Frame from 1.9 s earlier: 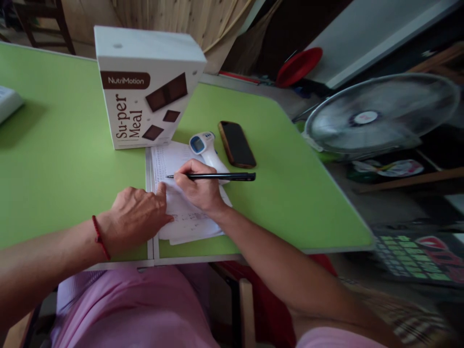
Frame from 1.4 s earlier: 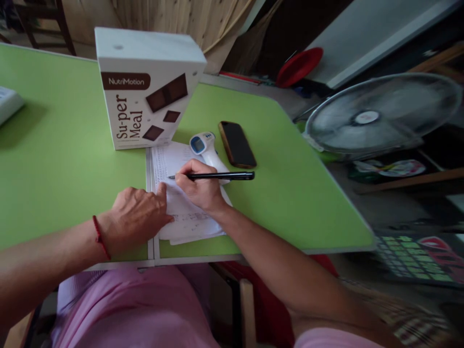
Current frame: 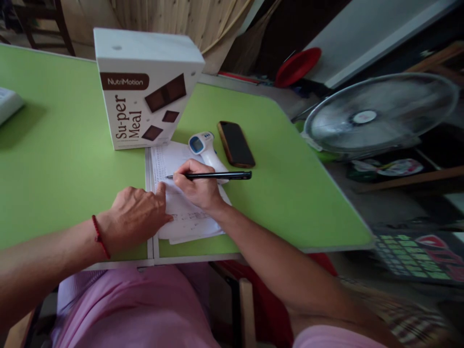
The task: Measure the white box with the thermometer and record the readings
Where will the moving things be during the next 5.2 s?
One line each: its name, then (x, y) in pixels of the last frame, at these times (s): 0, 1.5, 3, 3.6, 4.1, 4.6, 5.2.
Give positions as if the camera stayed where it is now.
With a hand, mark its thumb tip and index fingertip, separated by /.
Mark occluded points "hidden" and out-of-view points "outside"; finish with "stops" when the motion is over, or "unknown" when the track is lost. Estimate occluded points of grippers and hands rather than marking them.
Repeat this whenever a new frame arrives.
white Super Meal box: (146, 95) (139, 83) (154, 111) (154, 110) (154, 111) (155, 113) (151, 97)
white and blue infrared thermometer: (207, 155) (205, 151) (169, 184) (168, 185) (169, 184) (249, 126) (205, 145)
black pen: (210, 176) (191, 177) stops
left hand: (168, 215)/(160, 185) (132, 127)/(128, 109) (139, 150)/(143, 132) (139, 150)/(144, 134) (138, 150)/(143, 133) (138, 152)/(143, 127) (135, 140)/(129, 111)
right hand: (175, 174)/(178, 179) (198, 156)/(203, 147) (156, 187)/(155, 187) (153, 186)/(152, 188) (153, 187)/(151, 186) (222, 135)/(215, 143) (196, 152)/(203, 148)

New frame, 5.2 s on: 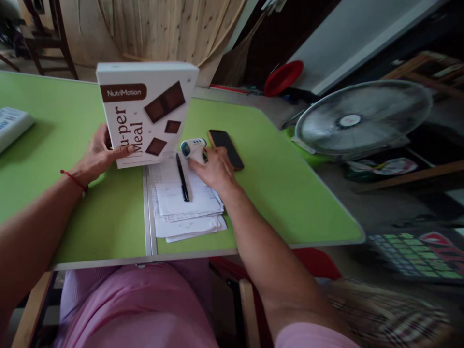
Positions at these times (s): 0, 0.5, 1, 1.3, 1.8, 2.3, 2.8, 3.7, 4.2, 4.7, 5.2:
black pen: (183, 178) (186, 180) (188, 169) (192, 175) (196, 183) (194, 184) (195, 185) (198, 184) (198, 183) (200, 183) (202, 183)
left hand: (133, 150)/(128, 126) (128, 143)/(115, 124) (165, 217)/(159, 197) (164, 216)/(160, 197) (166, 219)/(160, 196) (167, 218)/(159, 194) (167, 218)/(159, 195) stops
right hand: (190, 159)/(197, 155) (180, 173)/(172, 164) (184, 161)/(186, 159) (176, 169)/(165, 172) (172, 184)/(174, 188) (170, 184)/(172, 189) (170, 185)/(173, 190) (172, 184)/(175, 189) (172, 183)/(175, 188) stops

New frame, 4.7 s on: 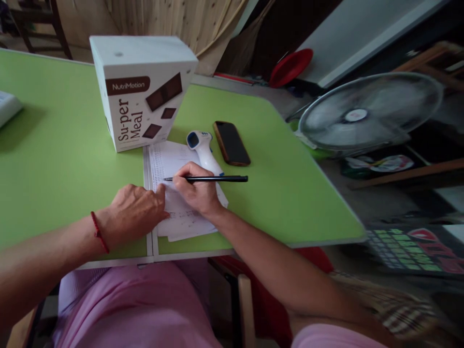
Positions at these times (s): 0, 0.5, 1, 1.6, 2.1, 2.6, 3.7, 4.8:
white Super Meal box: (143, 96) (143, 96) (143, 96) (143, 96) (143, 96) (138, 98) hidden (163, 120)
white and blue infrared thermometer: (204, 153) (204, 153) (204, 153) (204, 153) (204, 153) (204, 153) (204, 150) (175, 188)
black pen: (206, 179) (208, 179) (210, 178) (206, 179) (188, 178) (181, 175) (186, 183) (186, 183)
left hand: (166, 213)/(158, 194) (165, 212)/(158, 193) (165, 213)/(157, 194) (166, 214)/(157, 193) (180, 191)/(163, 180) (133, 140)/(114, 110) unknown
right hand: (177, 177)/(179, 183) (178, 177)/(180, 183) (179, 177)/(181, 183) (177, 177)/(179, 183) (188, 166)/(175, 157) (176, 175)/(173, 168) (193, 156)/(198, 154) (158, 188)/(158, 184)

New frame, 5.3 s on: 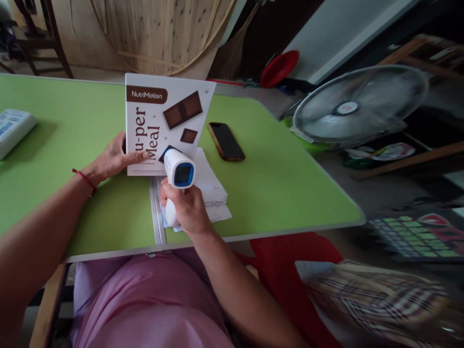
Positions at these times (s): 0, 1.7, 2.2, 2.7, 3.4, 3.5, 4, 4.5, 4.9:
white Super Meal box: (165, 126) (166, 127) (160, 121) (158, 118) stops
white and blue infrared thermometer: (177, 184) (231, 157) (206, 153) (210, 161) stops
black pen: (188, 179) (188, 179) (188, 179) (188, 167) (208, 176) (208, 167) (198, 178) stops
left hand: (153, 157)/(154, 145) (151, 159)/(149, 138) (144, 155)/(139, 132) (141, 137)/(122, 108) (169, 206)/(164, 195) (171, 206)/(163, 193) stops
right hand: (163, 186)/(162, 190) (209, 157)/(203, 158) (200, 163)/(206, 160) (186, 172)/(181, 153) (190, 168)/(182, 169) (179, 176)/(179, 173) (175, 177)/(177, 181) stops

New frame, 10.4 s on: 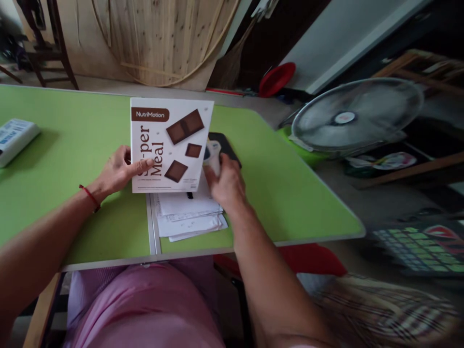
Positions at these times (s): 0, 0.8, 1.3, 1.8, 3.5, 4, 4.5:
white Super Meal box: (169, 145) (170, 144) (171, 145) (171, 144) (150, 127) stops
white and blue infrared thermometer: (214, 159) (189, 198) (187, 199) (186, 199) (203, 159) stops
black pen: (189, 194) (189, 194) (189, 194) (189, 194) (189, 194) (205, 160) (208, 180)
right hand: (207, 167)/(215, 156) (185, 203)/(177, 202) (183, 205)/(172, 201) (181, 207)/(172, 211) (189, 171)/(187, 169) (198, 172)/(191, 160) (179, 180)/(176, 179)

